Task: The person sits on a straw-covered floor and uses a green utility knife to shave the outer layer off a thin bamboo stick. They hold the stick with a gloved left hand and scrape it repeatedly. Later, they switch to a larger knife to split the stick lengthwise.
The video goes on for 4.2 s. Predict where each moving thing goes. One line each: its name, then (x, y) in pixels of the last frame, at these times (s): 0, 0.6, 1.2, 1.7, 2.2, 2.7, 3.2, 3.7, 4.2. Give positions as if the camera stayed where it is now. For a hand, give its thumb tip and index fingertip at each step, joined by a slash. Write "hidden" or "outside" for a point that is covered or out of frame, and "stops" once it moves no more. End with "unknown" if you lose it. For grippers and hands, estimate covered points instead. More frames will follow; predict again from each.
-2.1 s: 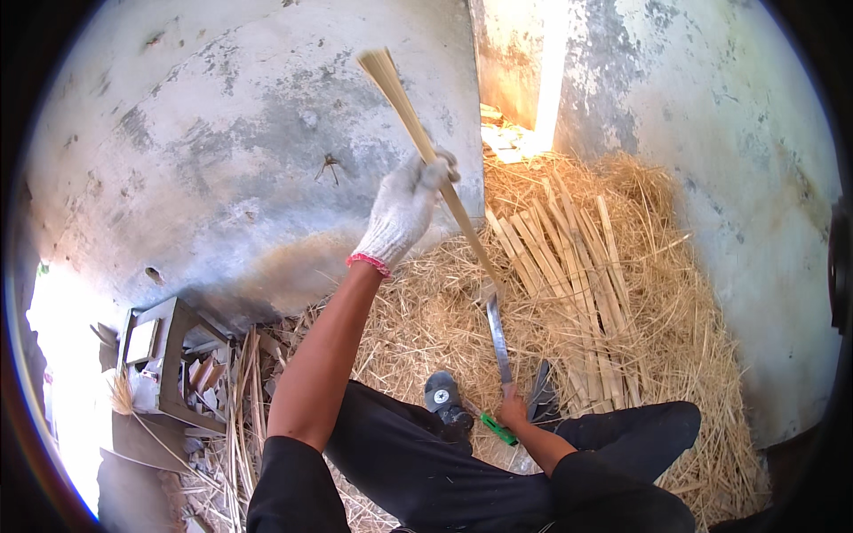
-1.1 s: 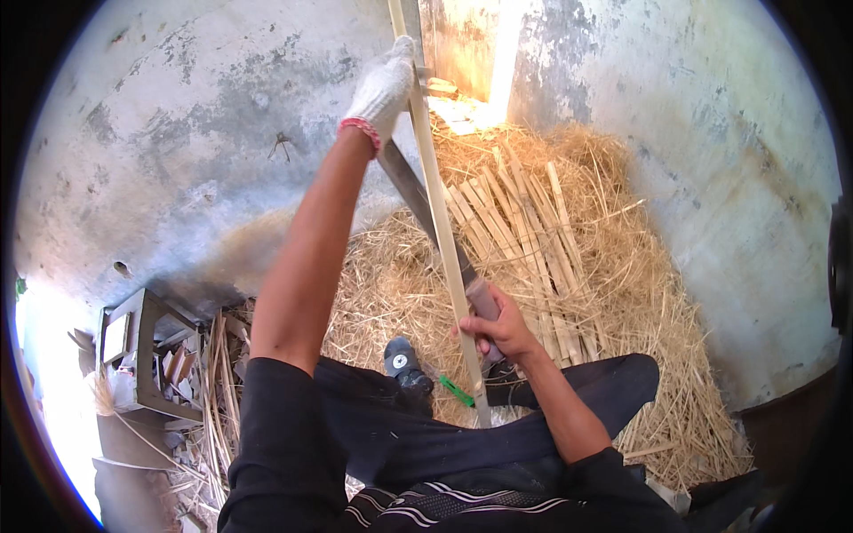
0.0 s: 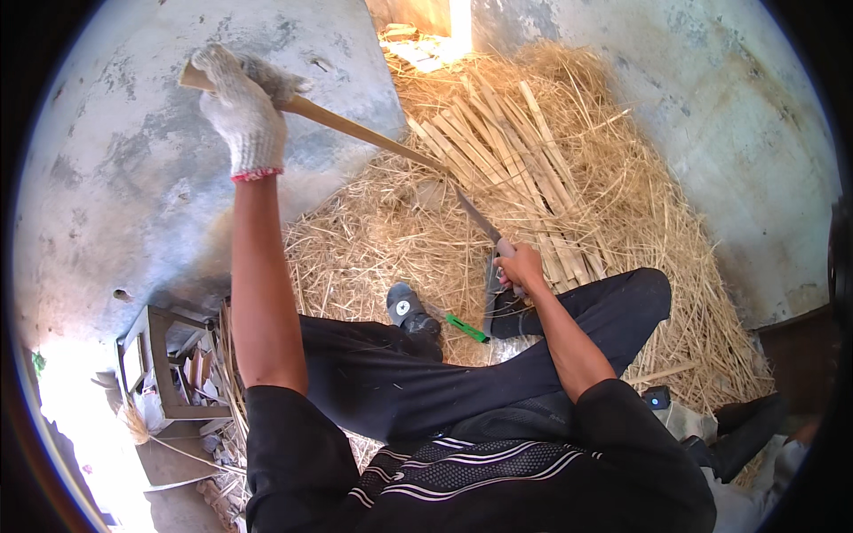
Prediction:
long thin bamboo strip: (333, 121) (343, 129) (347, 123) (333, 133) (318, 148) (318, 151) (315, 152) (311, 147) (325, 147)
large knife with wooden handle: (488, 229) (482, 224) (448, 219) (462, 228) (458, 222) (459, 218) (458, 225) (458, 219) (451, 214)
left hand: (208, 50)/(243, 67) (205, 23)/(252, 34) (206, 21)/(247, 44) (191, 58)/(226, 69) (179, 91)/(199, 101) (185, 91)/(207, 110) (163, 92)/(206, 103) (176, 82)/(199, 103) (182, 70)/(209, 88)
right hand: (493, 256)/(503, 260) (484, 259)/(495, 257) (461, 242)/(465, 259) (465, 242)/(472, 260) (459, 233)/(467, 250) (465, 225)/(479, 249) (462, 233)/(476, 253) (472, 248)/(481, 261) (464, 239)/(473, 258)

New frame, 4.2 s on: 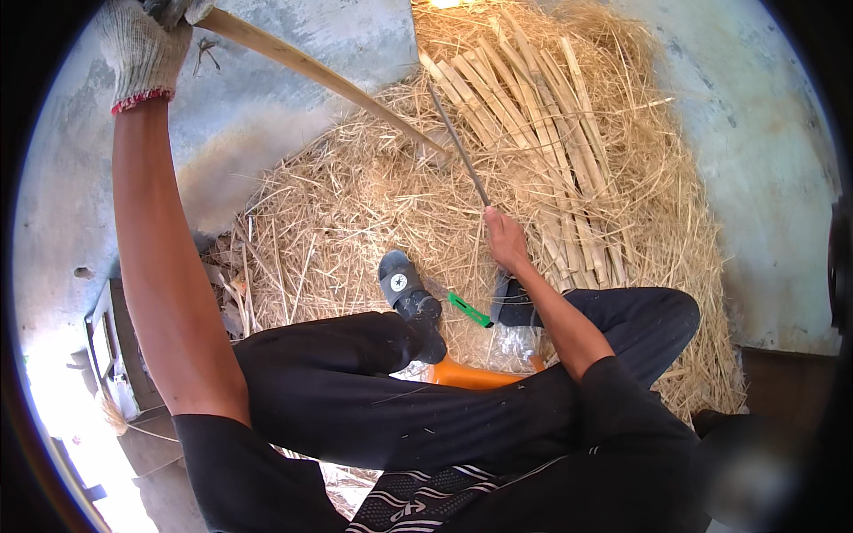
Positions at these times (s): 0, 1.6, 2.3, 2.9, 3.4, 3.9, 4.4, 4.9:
long thin bamboo strip: (327, 77) (335, 68) (265, 115) (266, 134) (262, 99) (288, 61) (292, 69) (301, 84)
large knife with wooden handle: (473, 176) (472, 173) (470, 188) (454, 196) (453, 194) (445, 182) (462, 194) (473, 190)
right hand: (486, 210)/(491, 229) (479, 185)/(477, 214) (473, 203)/(484, 223) (455, 203)/(465, 217) (455, 224)/(450, 246) (445, 197)/(451, 217) (460, 208)/(473, 221) (468, 209)/(464, 229)

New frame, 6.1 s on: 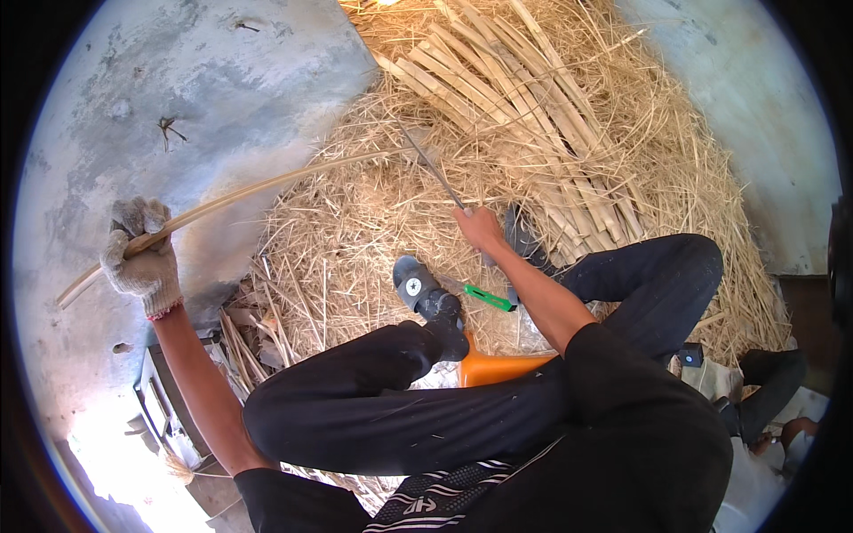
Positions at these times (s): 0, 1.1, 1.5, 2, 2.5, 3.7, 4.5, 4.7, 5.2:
long thin bamboo strip: (233, 197) (244, 182) (243, 184) (250, 193) (244, 199) (208, 199) (306, 184) (318, 178) (384, 166)
large knife with wooden handle: (446, 187) (440, 196) (444, 198) (449, 198) (433, 187) (464, 192) (466, 205) stops
left hand: (119, 236)/(129, 235) (124, 211)/(133, 214) (118, 209)/(130, 215) (128, 224)/(135, 237) (128, 232)/(133, 238) (53, 321)/(68, 342) (56, 318)/(67, 308) (52, 250)/(61, 232) (105, 219)/(113, 200)
right hand: (456, 212)/(468, 225) (439, 211)/(447, 222) (440, 207)/(450, 215) (446, 210)/(457, 219) (426, 197)/(440, 207) (462, 217)/(470, 235) (688, 154)/(641, 127) (727, 198)/(661, 179) (793, 234)/(708, 210)

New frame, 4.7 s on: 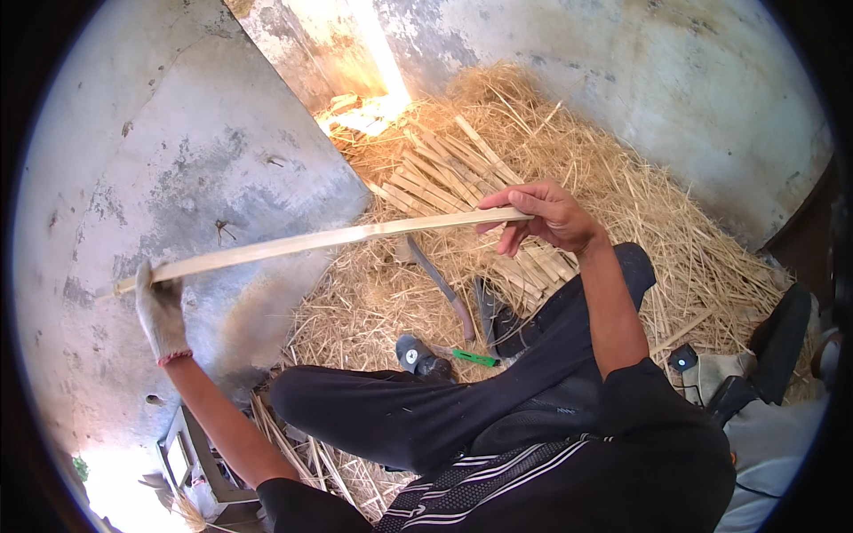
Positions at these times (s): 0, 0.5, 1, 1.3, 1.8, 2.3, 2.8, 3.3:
long thin bamboo strip: (317, 240) (347, 237) (315, 266) (286, 238) (368, 295) (438, 395) (370, 365) (239, 316)
left hand: (136, 272)/(145, 266) (176, 274)/(182, 264) (176, 270)/(181, 260) (208, 210)/(215, 199) (340, 276)/(351, 249) (387, 388)/(395, 357) (383, 445)/(362, 432) (165, 309)/(184, 312)
right hand: (514, 189)/(478, 203) (564, 173)/(492, 201) (515, 256)/(495, 252) (491, 299)/(494, 314) (397, 302)/(384, 337) (378, 353)/(370, 365) (466, 371)/(478, 358) (476, 372)/(473, 361)

